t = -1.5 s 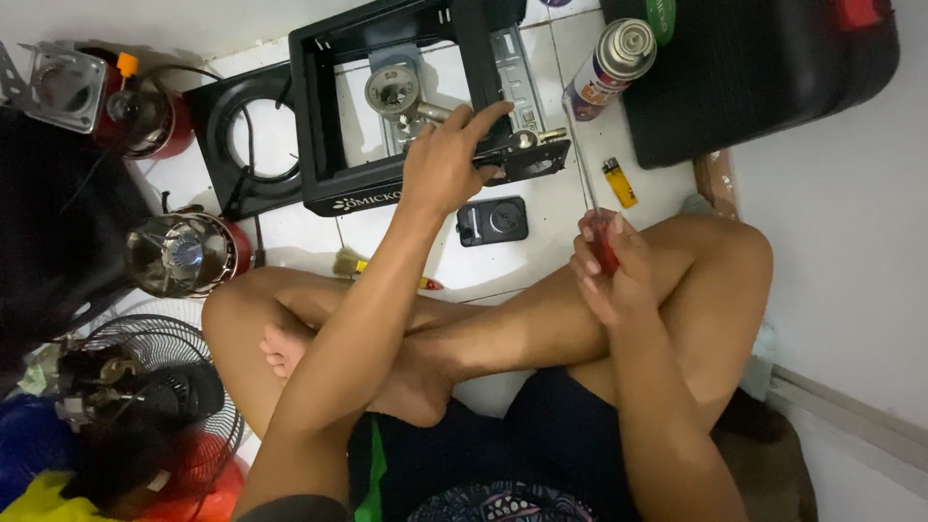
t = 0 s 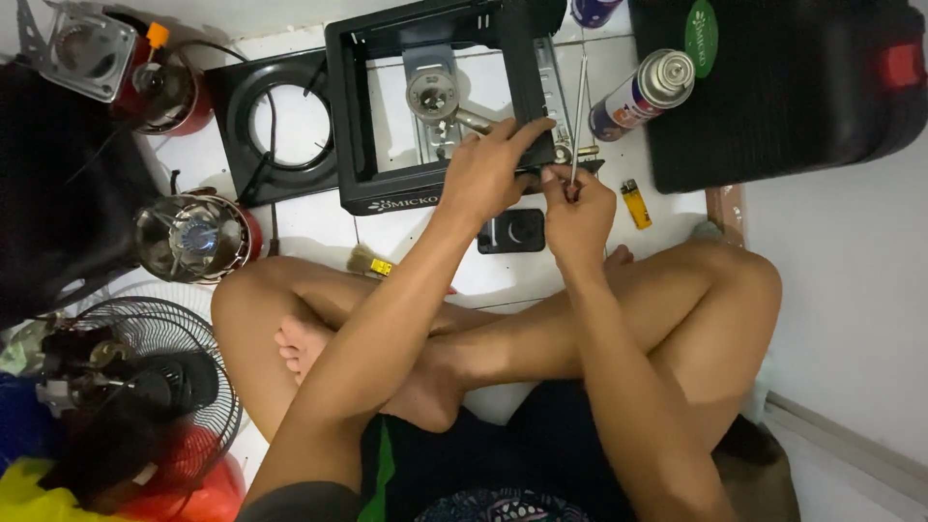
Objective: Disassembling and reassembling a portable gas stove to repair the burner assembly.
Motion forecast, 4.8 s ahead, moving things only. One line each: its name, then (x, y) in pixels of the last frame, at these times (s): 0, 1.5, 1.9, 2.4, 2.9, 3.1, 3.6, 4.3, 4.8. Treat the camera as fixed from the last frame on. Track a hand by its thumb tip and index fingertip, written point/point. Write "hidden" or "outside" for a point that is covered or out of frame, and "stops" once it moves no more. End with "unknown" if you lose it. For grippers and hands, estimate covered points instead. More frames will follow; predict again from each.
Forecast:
red-handled screwdriver: (576, 157) (548, 211) (490, 229) (540, 192) (541, 183) (500, 187) (501, 195) (489, 281) (489, 281)
butane canister with orange lettering: (639, 96) (639, 96) (639, 96) (639, 96) (639, 96) (639, 96) (639, 96) (639, 96) (616, 117)
left hand: (530, 178)/(552, 120) (507, 216)/(508, 210) (482, 228)/(485, 219) (325, 125)/(317, 110) (335, 139)/(333, 125) (340, 141)/(333, 133) (331, 127)/(327, 123) (422, 200)/(406, 177) (472, 216)/(467, 162)
right hand: (554, 172)/(548, 175) (538, 217)/(539, 217) (496, 243)/(488, 231) (526, 203)/(524, 200) (520, 195)/(528, 173) (492, 210)/(504, 170) (493, 203)/(508, 165) (501, 253)/(500, 245) (623, 101)/(657, 66)

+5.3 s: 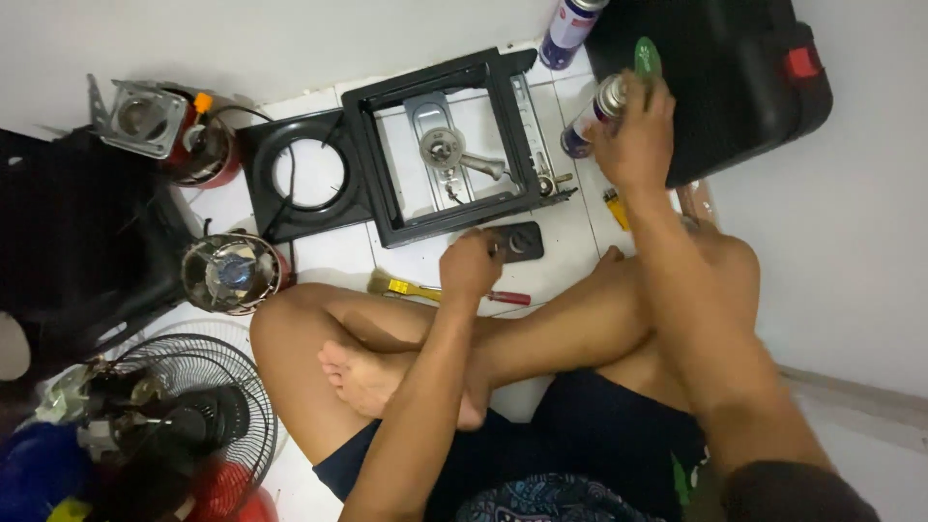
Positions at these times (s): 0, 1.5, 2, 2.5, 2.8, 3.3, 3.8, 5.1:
black round control knob: (523, 241) (531, 219) (554, 225) (549, 215) (547, 212) (557, 218) (558, 215) (564, 195)
left hand: (499, 253)/(499, 247) (527, 225)/(527, 223) (535, 252)/(532, 238) (523, 237)/(527, 226) (515, 209)/(515, 195) (495, 213)/(497, 202) (498, 208)/(498, 201) (499, 205)/(504, 194)
right hand: (594, 127)/(622, 74) (537, 228)/(547, 214) (551, 233)/(558, 228) (559, 227)/(563, 221) (554, 224)/(561, 219) (567, 223)/(569, 221) (563, 220)/(571, 217) (563, 194)/(567, 190)

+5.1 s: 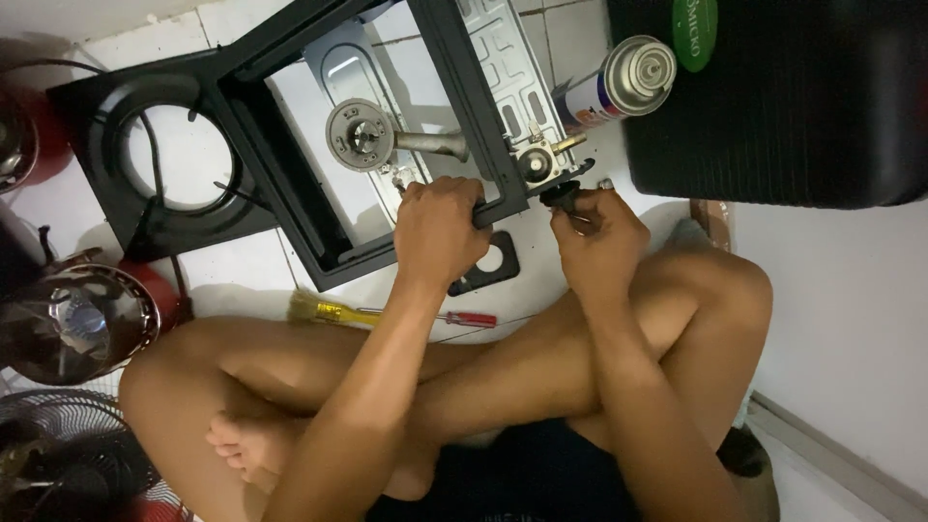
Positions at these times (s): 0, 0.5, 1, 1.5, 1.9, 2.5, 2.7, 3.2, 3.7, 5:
black portable gas stove body: (374, 128) (373, 132) (371, 125) (375, 115) (377, 110) (403, 122) (403, 122) (403, 122) (398, 116) (379, 116)
black round control knob: (561, 194) (562, 196) (554, 199) (543, 198) (544, 200) (534, 195) stops
small black lever cap: hidden hidden (451, 281) (451, 281) (451, 281) hidden hidden hidden (521, 222) (505, 219)
left hand: (470, 220)/(478, 204) (471, 220)/(480, 203) (472, 227)/(473, 210) (463, 219)/(472, 204) (471, 221)/(473, 196) (445, 292)/(446, 282) (437, 285)/(437, 272) (461, 276)/(454, 270) (479, 226)/(481, 167) (486, 230)/(484, 191)
right hand: (562, 212)/(568, 208) (557, 207)/(566, 205) (549, 215)/(561, 205) (550, 213)/(573, 197) (552, 221)/(577, 202) (508, 266)/(511, 253) (471, 291)/(471, 264) (496, 263)/(504, 247) (513, 234)/(526, 213) (501, 225)/(509, 212)

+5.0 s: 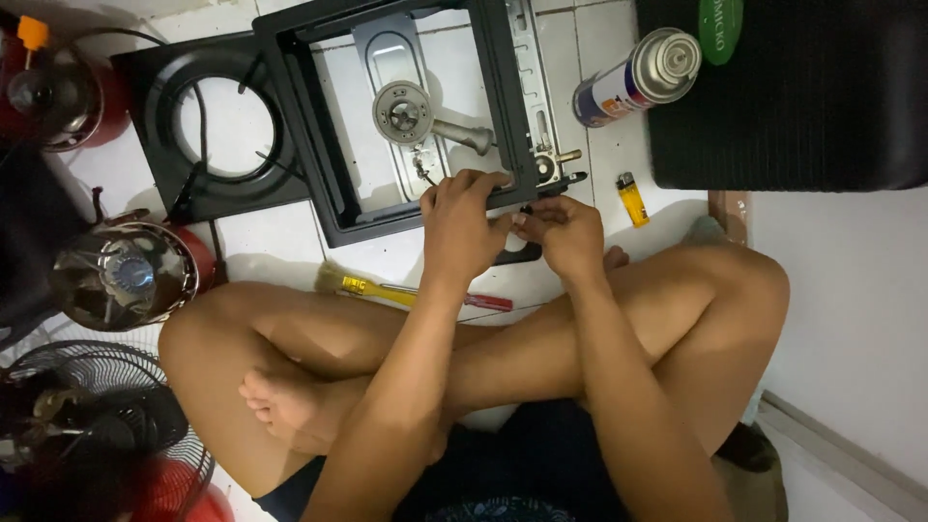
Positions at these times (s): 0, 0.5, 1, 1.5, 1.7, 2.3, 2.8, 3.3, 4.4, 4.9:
black portable gas stove body: (412, 107) (413, 107) (411, 106) (414, 107) (409, 104) (423, 99) (430, 109) (419, 104) (412, 99) (412, 99)
butane canister with orange lettering: (635, 80) (635, 80) (635, 80) (635, 80) (635, 80) (621, 76) (588, 43) (617, 46) (549, 41) (537, 54)
left hand: (506, 218)/(506, 182) (506, 217)/(505, 181) (506, 215)/(507, 179) (489, 212)/(506, 186) (480, 213)/(507, 186) (479, 220)/(504, 185) stops
right hand: (521, 217)/(529, 206) (518, 217)/(523, 209) (522, 211)/(531, 202) (520, 218)/(532, 210) (519, 220)/(532, 218) (645, 63)/(686, 1) (656, 77)/(663, 81) (622, 105)/(614, 72) (532, 78)/(565, 56) (532, 87)/(555, 72)

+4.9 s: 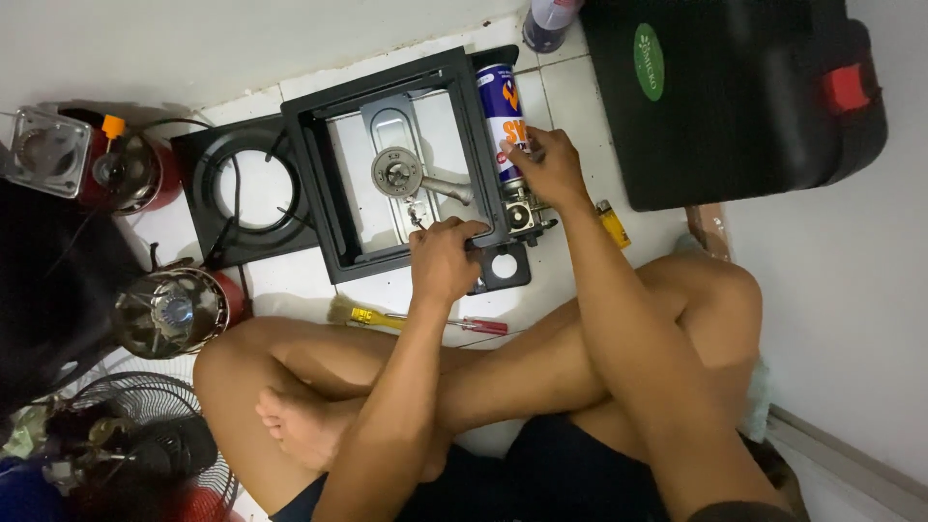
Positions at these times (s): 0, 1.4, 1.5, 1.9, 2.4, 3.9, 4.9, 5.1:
right hand: (502, 149)/(523, 138) (508, 291)/(507, 285) (509, 288)/(511, 288) (508, 292)/(509, 274) (497, 267)/(497, 261) (505, 253)/(509, 252) (509, 286)/(502, 260) (513, 284)/(501, 256)

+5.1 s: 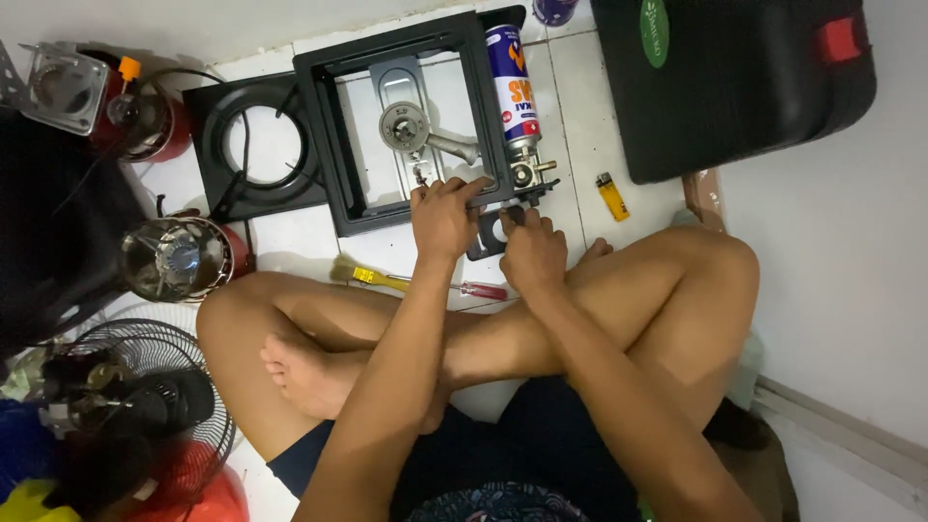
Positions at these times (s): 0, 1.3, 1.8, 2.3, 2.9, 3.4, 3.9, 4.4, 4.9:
black portable gas stove body: (415, 123) (413, 127) (417, 123) (418, 126) (430, 125) (435, 136) (416, 141) (412, 135) (405, 128)
butane canister with orange lettering: (512, 87) (512, 87) (512, 87) (512, 87) (521, 89) (534, 91) (527, 98) stops
black round control knob: (531, 196) (531, 196) (539, 194) (537, 196) (534, 184) (541, 164) (536, 160) (526, 163) (515, 173)
left hand: (473, 212)/(487, 184) (478, 214)/(478, 176) (468, 204)/(478, 172) (468, 188)/(472, 173) (458, 197)/(484, 158) (460, 202)/(487, 124) (460, 191)/(488, 115) (448, 190)/(474, 103) (436, 195)/(460, 102)
right hand: (516, 250)/(505, 223) (553, 203)/(562, 174) (546, 208)/(566, 166) (538, 210)/(562, 172) (549, 210)/(571, 172) (560, 198)/(587, 167) (555, 199)/(583, 170) (549, 205)/(570, 180) (541, 208)/(561, 183)

